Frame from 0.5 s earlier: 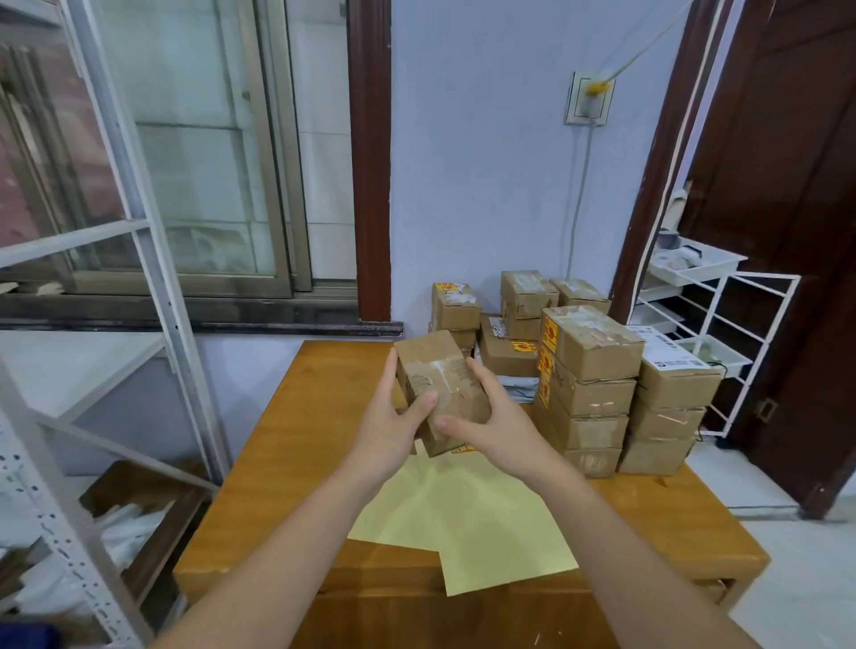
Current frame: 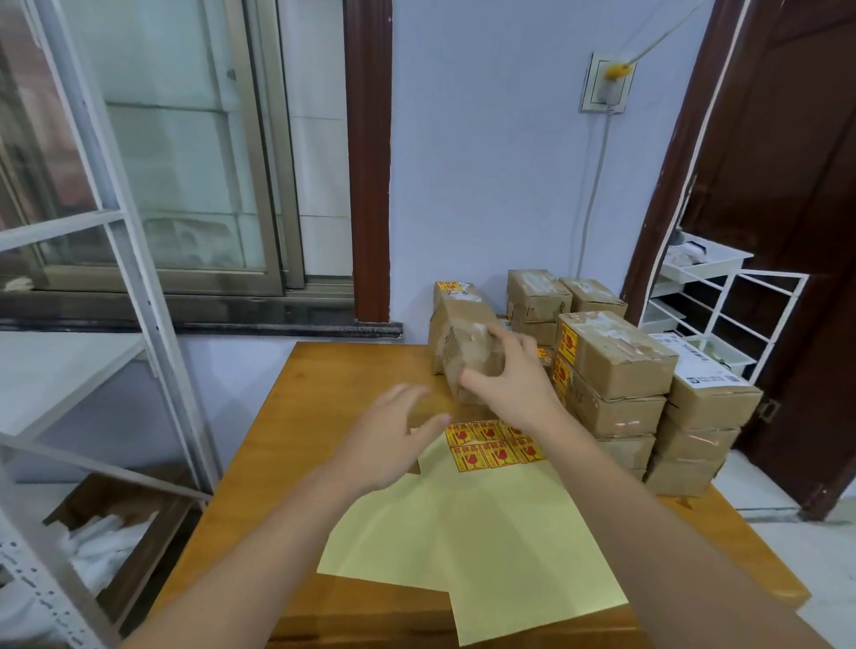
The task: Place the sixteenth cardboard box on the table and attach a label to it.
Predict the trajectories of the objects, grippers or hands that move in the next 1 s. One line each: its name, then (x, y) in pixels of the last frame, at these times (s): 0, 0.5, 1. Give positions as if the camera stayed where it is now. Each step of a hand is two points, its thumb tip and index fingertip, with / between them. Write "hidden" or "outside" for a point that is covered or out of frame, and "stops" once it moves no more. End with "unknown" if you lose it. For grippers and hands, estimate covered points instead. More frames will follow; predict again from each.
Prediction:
small taped cardboard box: (471, 351) (457, 282) (452, 284)
left hand: (447, 412)/(436, 386) (410, 446)/(399, 418) (407, 440)/(399, 418)
right hand: (458, 372)/(487, 323) (447, 282)/(471, 269) (444, 277)/(467, 271)

